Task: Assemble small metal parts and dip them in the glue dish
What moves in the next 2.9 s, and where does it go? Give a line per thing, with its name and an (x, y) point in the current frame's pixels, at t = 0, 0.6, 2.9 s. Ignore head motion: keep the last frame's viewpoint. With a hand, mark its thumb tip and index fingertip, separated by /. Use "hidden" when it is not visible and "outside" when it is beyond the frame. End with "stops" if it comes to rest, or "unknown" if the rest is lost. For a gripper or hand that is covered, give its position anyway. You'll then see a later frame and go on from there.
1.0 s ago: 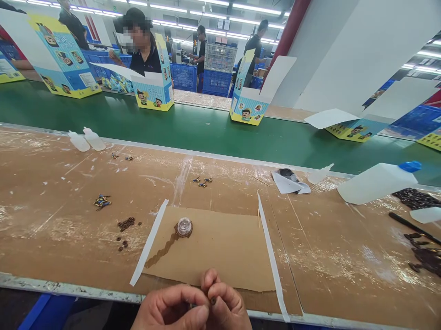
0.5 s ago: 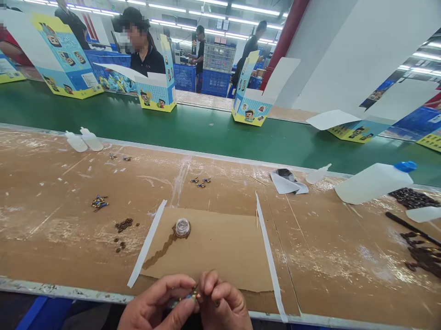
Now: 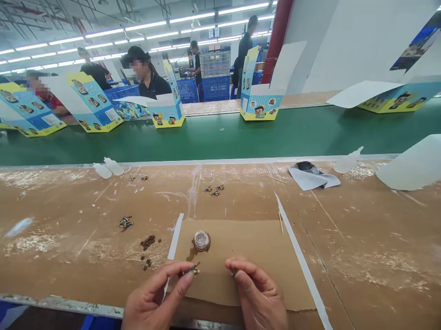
right hand: (239, 272)/(236, 267) (233, 265)/(226, 263) (233, 279)/(228, 270)

